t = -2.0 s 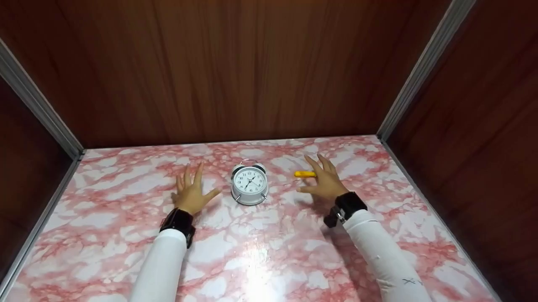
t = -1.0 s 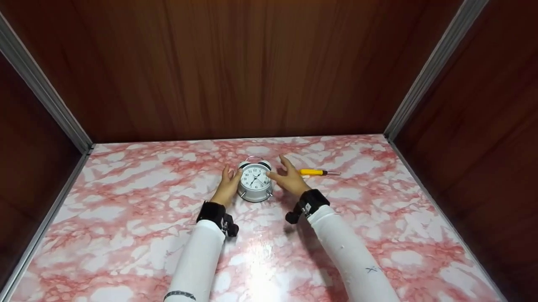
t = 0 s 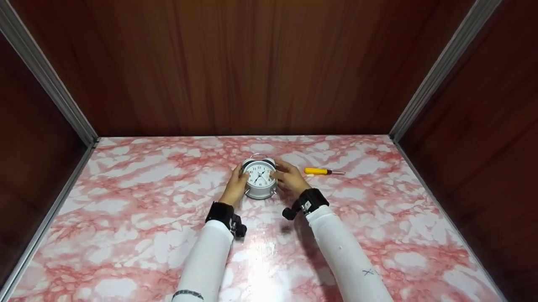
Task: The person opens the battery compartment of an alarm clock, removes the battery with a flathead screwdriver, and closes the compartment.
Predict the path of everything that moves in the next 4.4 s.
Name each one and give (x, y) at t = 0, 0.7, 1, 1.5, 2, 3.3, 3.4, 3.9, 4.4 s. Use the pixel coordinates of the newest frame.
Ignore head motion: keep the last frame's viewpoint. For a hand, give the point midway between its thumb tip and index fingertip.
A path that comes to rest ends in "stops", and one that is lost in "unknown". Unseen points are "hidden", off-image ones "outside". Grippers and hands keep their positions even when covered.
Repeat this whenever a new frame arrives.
white twin-bell alarm clock: (260, 178) (259, 178) (260, 177) (260, 177) (257, 175) (263, 166) stops
left hand: (248, 165) (248, 164) (250, 162) (250, 164) (249, 161) (254, 161) (255, 162) (261, 169) (257, 172)

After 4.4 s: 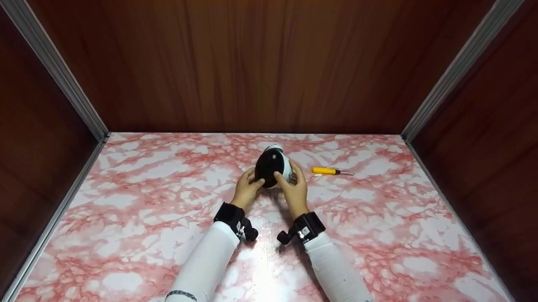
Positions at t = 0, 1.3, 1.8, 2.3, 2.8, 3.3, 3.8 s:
white twin-bell alarm clock: (273, 167) (274, 172) (274, 173) (275, 172) (275, 173) (275, 175) (273, 178)
right hand: (287, 163) (291, 171) (292, 168) (292, 168) (292, 169) (291, 173) (297, 168)

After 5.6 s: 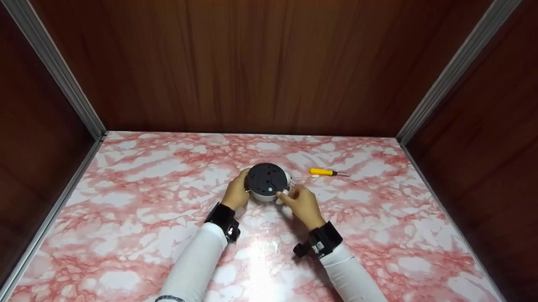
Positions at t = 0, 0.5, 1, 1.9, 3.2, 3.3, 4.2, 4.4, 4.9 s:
left hand: (252, 178) (254, 179) (253, 170) (260, 167) stops
right hand: (288, 192) (285, 177) (286, 182) (284, 172) (269, 169) stops

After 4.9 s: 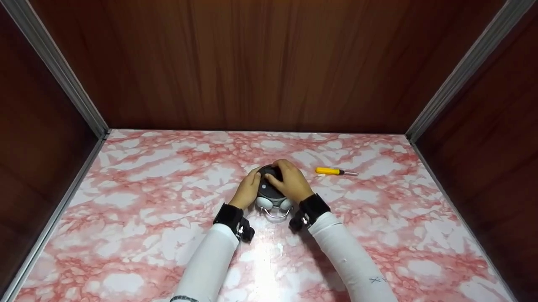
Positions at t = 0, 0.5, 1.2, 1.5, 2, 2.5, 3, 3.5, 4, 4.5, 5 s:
black battery cover: hidden hidden hidden hidden (274, 170) (281, 167) (296, 164) (315, 158) (331, 158) (348, 162) (358, 166)
right hand: (273, 168) (277, 164) (276, 165) (277, 164) (276, 164) (283, 162) (300, 160) (318, 154) (335, 154) (350, 161) (360, 167)

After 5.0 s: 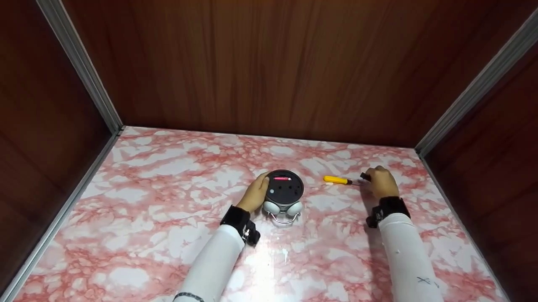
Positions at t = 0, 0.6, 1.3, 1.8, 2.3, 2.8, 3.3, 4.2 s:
black battery cover: (367, 177) (367, 182) (370, 184) stops
right hand: (369, 178) (371, 181) (374, 183) (374, 183) (373, 183) (373, 180) (368, 169) (328, 175)

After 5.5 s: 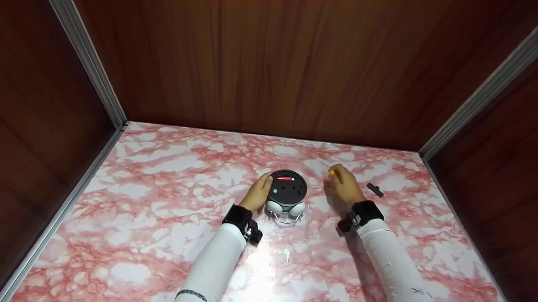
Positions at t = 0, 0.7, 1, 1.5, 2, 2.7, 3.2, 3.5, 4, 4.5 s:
yellow-handled screwdriver: (335, 174) (346, 173) (342, 175) (332, 174) (321, 171) (309, 171) (305, 172) (299, 171) hidden hidden
right hand: (334, 170) (350, 156) (356, 152) (360, 154) (352, 154) (335, 155) (326, 155) (309, 154) (292, 156) (295, 150)

